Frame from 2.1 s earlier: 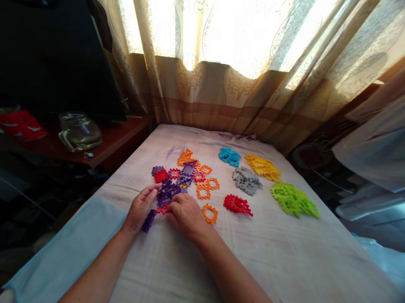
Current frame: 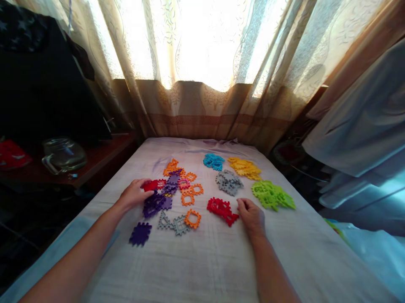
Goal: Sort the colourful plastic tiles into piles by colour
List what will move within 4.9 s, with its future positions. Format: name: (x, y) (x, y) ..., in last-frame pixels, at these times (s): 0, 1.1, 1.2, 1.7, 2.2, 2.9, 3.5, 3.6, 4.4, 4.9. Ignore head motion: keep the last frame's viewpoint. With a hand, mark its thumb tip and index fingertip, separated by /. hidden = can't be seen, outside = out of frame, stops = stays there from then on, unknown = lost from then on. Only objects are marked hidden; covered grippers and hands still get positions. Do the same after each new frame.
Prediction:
solid red square tile: (150, 185) (219, 221) (219, 221) (219, 221) (219, 221) (219, 221) (219, 221) (219, 221) hidden hidden
red lattice tile: (184, 184) (185, 184) (185, 183) (185, 181) (208, 203) (209, 205) (209, 205) (209, 205) hidden hidden
red square frame tile: (161, 183) (161, 183) (161, 183) (161, 183) (161, 183) (161, 182) (175, 171) (184, 178) hidden hidden
pile of red tiles: (221, 209) (221, 209) (221, 209) (221, 209) (221, 209) (221, 209) (221, 209) (221, 209) (217, 213) (207, 206)
left hand: (154, 191)/(153, 182) (186, 190)/(185, 182) (186, 189)/(184, 181) (187, 185)/(184, 178) (208, 211)/(207, 196) (162, 186)/(159, 184) (173, 173)/(171, 172) (184, 180)/(183, 179) (205, 199)/(206, 189) (186, 189)/(186, 188)
right hand: (239, 200)/(235, 202) (238, 196)/(235, 199) (238, 196)/(235, 198) (238, 196)/(235, 198) (238, 196)/(235, 198) (238, 197)/(235, 199) (237, 196)/(234, 198) (237, 196)/(234, 199) (220, 205)/(221, 195) (202, 217)/(204, 199)

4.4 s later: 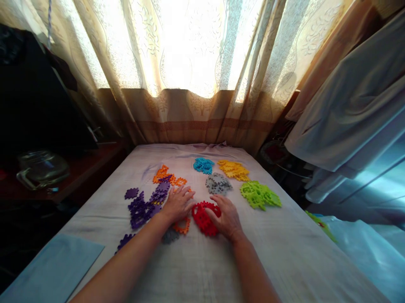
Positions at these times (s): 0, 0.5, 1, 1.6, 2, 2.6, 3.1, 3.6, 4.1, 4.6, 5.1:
pile of red tiles: (206, 217) (197, 211) (188, 186) (188, 178) (190, 181) stops
yellow square tile: hidden hidden hidden (148, 210) (148, 210) (148, 210) (148, 210) (148, 210) (148, 206) (167, 191) (233, 168)
left hand: (193, 204)/(195, 194) (175, 195)/(175, 194) (171, 196)/(173, 188) (164, 173)/(163, 169) (169, 175)/(170, 173) (143, 228)/(142, 205) (141, 222)/(136, 208) (140, 225)/(137, 211) stops
right hand: (208, 208)/(209, 199) (191, 222)/(192, 204) (180, 190)/(185, 179) (181, 185)/(183, 176) (172, 218)/(174, 203) (171, 228)/(170, 213) (151, 213)/(152, 216) (145, 211)/(148, 207) (145, 211)/(147, 203) (165, 198)/(169, 188) (232, 169)/(239, 168)

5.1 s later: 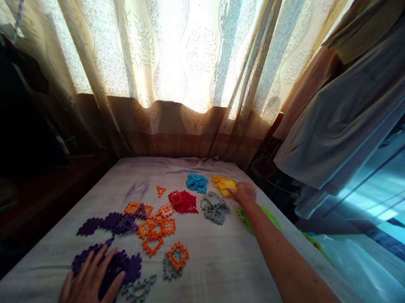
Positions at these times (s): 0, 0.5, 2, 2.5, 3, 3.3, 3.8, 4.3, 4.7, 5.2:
orange tile with round hole: (178, 255) (178, 255) (178, 255) (173, 283) (190, 253) (204, 241) (209, 240) (209, 240) hidden hidden
orange open square tile: hidden hidden hidden hidden hidden hidden (171, 252) (174, 249) (200, 234) (207, 235)
grey lattice square tile: (171, 267) (171, 267) (171, 267) (171, 267) (171, 267) (171, 267) (171, 267) (161, 289) (159, 293) outside
left hand: (113, 275)/(114, 250) (126, 266)/(126, 245) (155, 222)/(158, 212) outside/(152, 269) outside/(154, 275) outside/(153, 275) outside/(158, 278) outside/(158, 292) outside/(155, 294) outside/(151, 294)
right hand: (229, 188)/(236, 187) (199, 217)/(196, 210) (157, 242)/(153, 236) (181, 274)/(183, 267) (191, 262)/(193, 245) (205, 248)/(207, 237) (186, 258)/(180, 247) (178, 257)/(177, 258) (204, 242)/(203, 242) (199, 247)/(195, 243)

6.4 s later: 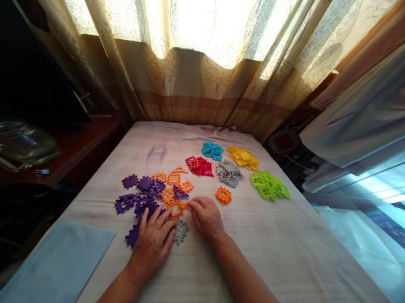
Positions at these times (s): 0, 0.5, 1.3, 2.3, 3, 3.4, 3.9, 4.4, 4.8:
orange open square tile: (180, 205) (220, 194) (220, 195) hidden hidden hidden hidden hidden hidden
orange frame tile: (176, 211) (176, 211) (180, 210) (222, 202) (222, 202) hidden hidden hidden hidden
purple triangle tile: (179, 193) (179, 193) (179, 193) (179, 193) (178, 203) (182, 212) stops
orange lattice square tile: (186, 186) (186, 186) (186, 186) (186, 186) (186, 186) (186, 186) (188, 186) (208, 184) (227, 194)
right hand: (191, 207)/(186, 204) (228, 192)/(225, 190) (184, 217)/(183, 215) (236, 192)/(233, 189) (184, 212)/(180, 208) (185, 193)/(189, 186) (187, 193)/(192, 187) (209, 190)/(211, 184) (234, 195)/(238, 195)

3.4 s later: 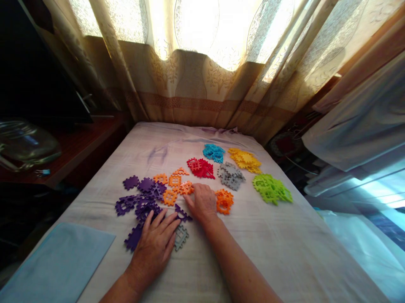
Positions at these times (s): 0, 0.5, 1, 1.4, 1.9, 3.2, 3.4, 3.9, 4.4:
orange lattice square tile: (187, 188) (190, 188) (210, 186) (229, 197) hidden hidden hidden hidden hidden
orange triangle tile: hidden (186, 193) (186, 193) (186, 193) (186, 193) (234, 205) hidden hidden hidden
left hand: (171, 233)/(182, 221) (172, 234)/(181, 221) (173, 234)/(181, 221) (173, 233)/(181, 221) (173, 233)/(181, 221) (173, 233)/(182, 220) (175, 235)/(182, 222) (171, 233)/(175, 229) (169, 232)/(172, 229)
right hand: (186, 195)/(191, 188) (188, 195)/(193, 189) (211, 192)/(213, 187) (237, 198)/(240, 198) (215, 195)/(213, 193) (234, 206)/(235, 207) (223, 205)/(222, 204) (173, 202)/(174, 192) (172, 205)/(175, 197)

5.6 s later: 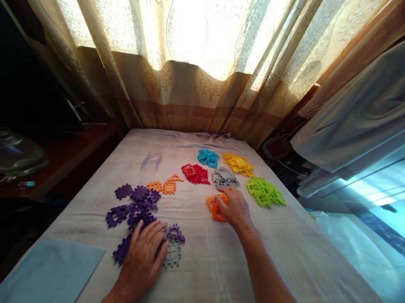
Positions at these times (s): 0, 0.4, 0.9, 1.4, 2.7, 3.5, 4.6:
orange triangle tile: (177, 178) (176, 178) (181, 183) (198, 199) stops
orange square frame tile: (169, 188) (169, 188) (169, 188) (169, 188) (210, 201) (208, 203) hidden
orange notched square tile: (154, 187) (154, 187) (154, 187) (154, 187) (154, 187) (153, 186) (215, 203)
left hand: (164, 243)/(166, 241) (163, 243)/(173, 230) stops
right hand: (218, 195)/(217, 191) (181, 182)/(176, 179) (186, 185)/(185, 184) (201, 200)/(200, 200) (205, 203)/(209, 194) (160, 191)/(153, 184) (217, 209)/(218, 199)

